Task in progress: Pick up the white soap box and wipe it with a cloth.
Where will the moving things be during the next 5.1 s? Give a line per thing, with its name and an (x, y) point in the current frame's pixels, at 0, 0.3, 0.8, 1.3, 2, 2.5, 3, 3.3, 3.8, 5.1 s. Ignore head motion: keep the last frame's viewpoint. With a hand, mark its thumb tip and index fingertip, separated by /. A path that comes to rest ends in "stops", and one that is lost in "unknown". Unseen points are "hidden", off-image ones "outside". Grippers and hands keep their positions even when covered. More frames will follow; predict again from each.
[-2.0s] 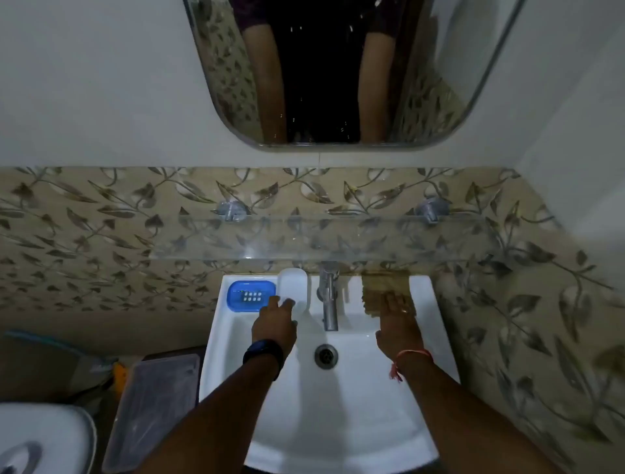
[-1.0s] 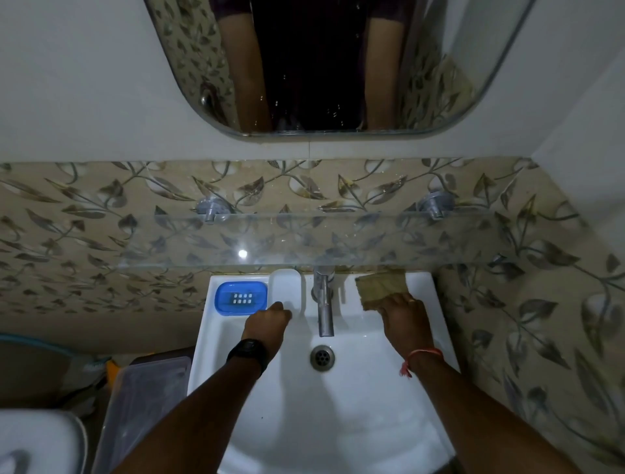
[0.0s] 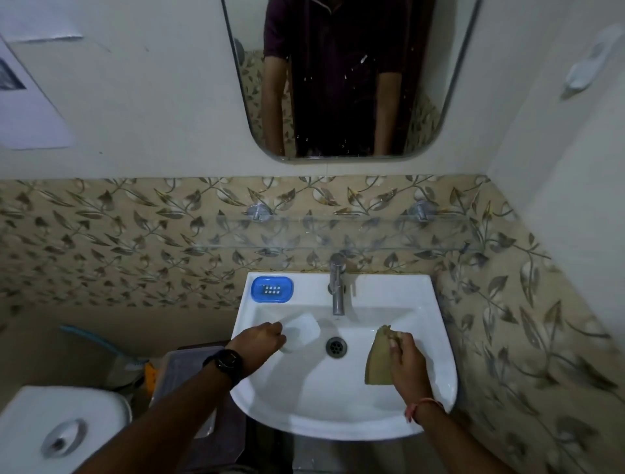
white soap box: (299, 331) (304, 341) (321, 349) (311, 355) (342, 342) (330, 328) (330, 323) (331, 322) (333, 311) (332, 313)
olive-brown cloth: (381, 357) (382, 372) (383, 378) (382, 376) (370, 340) (347, 331) (345, 324) (344, 318) (328, 339) (334, 339)
left hand: (271, 343)/(276, 337) (278, 337)/(286, 332) (319, 342)/(324, 328) (326, 344)/(326, 333) (356, 342)/(345, 295) (334, 293)/(351, 306) (330, 286)/(359, 302) (324, 287)/(352, 298) (322, 276)/(340, 284) (327, 276)/(347, 287)
right hand: (393, 341)/(390, 343) (392, 355)/(390, 358) (395, 360)/(393, 365) (394, 359)/(393, 366) (365, 332)/(375, 319) (335, 327)/(332, 321) (334, 315)/(333, 321) (345, 302)/(342, 312) (330, 340)/(330, 344) (327, 358)/(339, 360)

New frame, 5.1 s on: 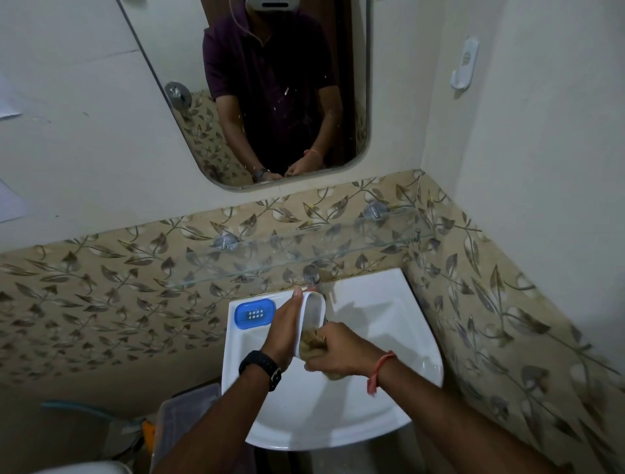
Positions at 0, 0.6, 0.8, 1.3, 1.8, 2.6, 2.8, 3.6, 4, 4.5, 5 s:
white soap box: (310, 322) (307, 335) (304, 338) (309, 324) (302, 314) (305, 323) (304, 324) (306, 322) (310, 323) (305, 317) (293, 323)
olive-brown cloth: (312, 345) (316, 330) (313, 337) (321, 356) (318, 347) (318, 323) (316, 325) (316, 312) (321, 317) (317, 320) (360, 335)
left hand: (297, 288)/(319, 295) (306, 295)/(324, 310) (303, 298)/(320, 315) (298, 294)/(320, 299) (285, 286)/(303, 287) (290, 293)/(311, 292) (289, 294)/(313, 296) (291, 289)/(314, 293) (294, 288)/(317, 292) (289, 287)/(314, 293) (260, 300)/(296, 299)
right hand: (310, 365)/(321, 364) (323, 334)/(310, 326) (320, 343)/(303, 332) (306, 330)/(295, 327) (303, 344)/(300, 347) (312, 319)/(308, 324) (304, 314)/(297, 313) (305, 303)/(300, 300) (314, 307)/(307, 308) (304, 316)/(295, 318) (361, 324)/(353, 318)

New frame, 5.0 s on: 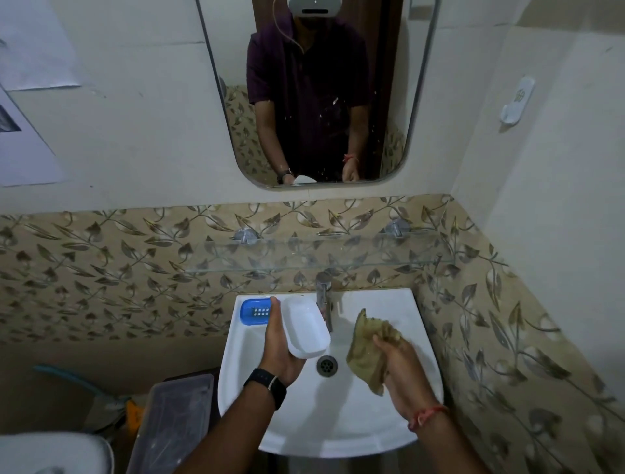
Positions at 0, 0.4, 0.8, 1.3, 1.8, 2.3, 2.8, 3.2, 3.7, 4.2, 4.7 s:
white soap box: (305, 327) (310, 322) (314, 326) (331, 330) (330, 295) (330, 300) (336, 322) (327, 319) (322, 310) (323, 309) (329, 329)
olive-brown cloth: (369, 350) (336, 370) (339, 359) (363, 321) (336, 319) (337, 327) (360, 314) (355, 322) (344, 344) (343, 342) (351, 321)
left hand: (275, 299)/(310, 304) (282, 296)/(293, 291) (289, 298)/(295, 287) (336, 339)/(325, 340) (321, 321)/(337, 321) (324, 326)/(336, 334) (317, 326)/(334, 330) (309, 331)/(326, 324) (319, 331)/(324, 343) (323, 335)/(318, 351) (326, 344)/(326, 362)
right hand: (372, 339)/(364, 332) (344, 359)/(339, 344) (345, 344)/(343, 329) (357, 320)/(360, 300) (333, 336)/(328, 307) (335, 343)/(326, 314) (358, 302)/(349, 292) (348, 313)/(345, 299) (340, 330)/(334, 315) (345, 331)/(333, 316) (345, 324)/(335, 304)

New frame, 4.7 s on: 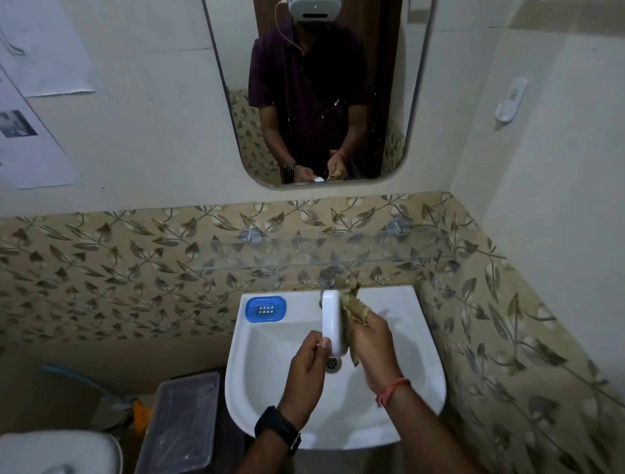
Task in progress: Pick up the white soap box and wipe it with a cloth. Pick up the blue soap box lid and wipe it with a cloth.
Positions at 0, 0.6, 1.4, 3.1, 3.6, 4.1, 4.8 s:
white soap box: (333, 322) (330, 332) (321, 332) hidden hidden (299, 297) (299, 297)
blue soap box lid: (266, 309) (266, 309) (266, 309) (266, 309) (266, 309) (266, 309) (284, 322)
olive-brown cloth: (353, 314) (358, 324) (341, 314) hidden hidden hidden hidden
left hand: (330, 336)/(330, 354) (346, 356)/(331, 326) (341, 358)/(305, 305) unknown
right hand: (348, 317)/(339, 298) (344, 313)/(341, 309) (339, 306)/(336, 298) unknown

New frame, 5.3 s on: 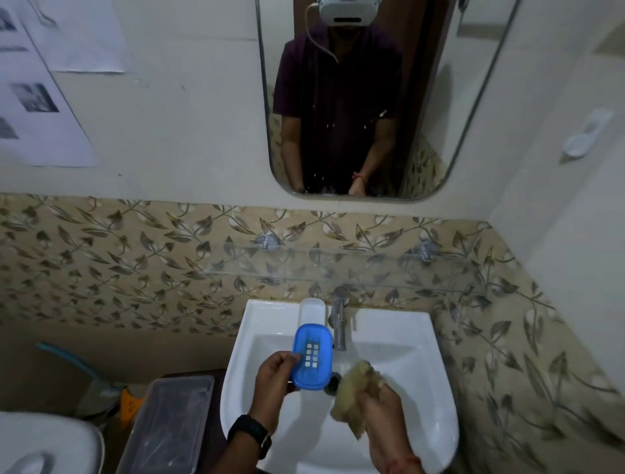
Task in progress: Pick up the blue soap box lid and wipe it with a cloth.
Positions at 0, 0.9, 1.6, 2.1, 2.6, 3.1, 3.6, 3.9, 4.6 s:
blue soap box lid: (311, 357) (329, 351) (334, 338) (338, 335) (343, 328) (340, 328) (329, 321) (330, 318) (335, 316)
olive-brown cloth: (355, 394) (358, 383) (342, 350) (354, 342) (359, 335) (354, 322) (354, 307) (331, 335) (340, 302)
left hand: (298, 358)/(301, 364) (321, 339)/(346, 344) (319, 320)/(345, 324) (328, 318)/(350, 322) (330, 312)/(356, 315) (328, 310)/(354, 312) (315, 305)/(340, 305) (313, 304)/(338, 308) (325, 305)/(352, 304)
right hand: (353, 393)/(350, 387) (354, 375)/(346, 366) (342, 353)/(336, 358) (350, 335)/(352, 350) (361, 315)/(357, 327) (351, 303)/(351, 310) (345, 298)/(346, 301) (345, 343)/(329, 348) (340, 297)/(334, 295)

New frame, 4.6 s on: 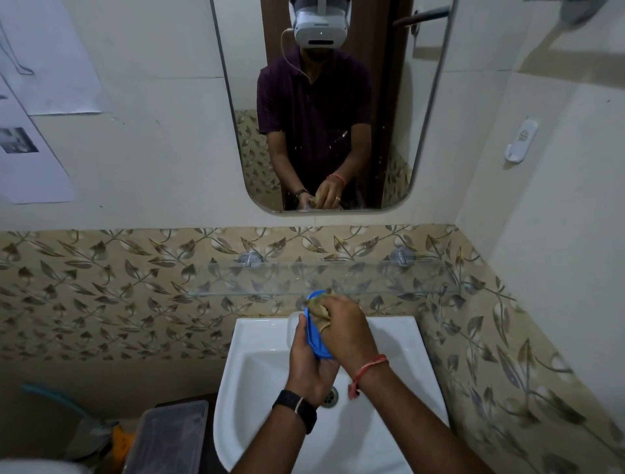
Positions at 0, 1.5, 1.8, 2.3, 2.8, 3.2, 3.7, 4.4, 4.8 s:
blue soap box lid: (317, 326) (326, 326) (331, 326) (329, 324) (322, 319) (327, 321) (316, 325) (327, 324) (334, 340)
olive-brown cloth: (319, 312) (334, 351) (353, 383) (342, 320) (348, 355) (336, 335) (361, 354) (339, 377) (363, 331)
left hand: (307, 316)/(333, 314) (313, 315)/(335, 319) (316, 315)/(338, 313) (316, 312)/(335, 309) (307, 308)/(329, 306) (316, 308)/(337, 311) (303, 314)/(321, 309) (330, 319)/(324, 301) (354, 337)/(325, 310)
right hand: (319, 307)/(314, 305) (331, 350)/(326, 354) (330, 358)/(324, 361) (346, 328)/(332, 316) (339, 330)/(329, 325) (338, 330)/(327, 326) (352, 334)/(351, 345) (334, 349)/(325, 346) (357, 321)/(353, 306)

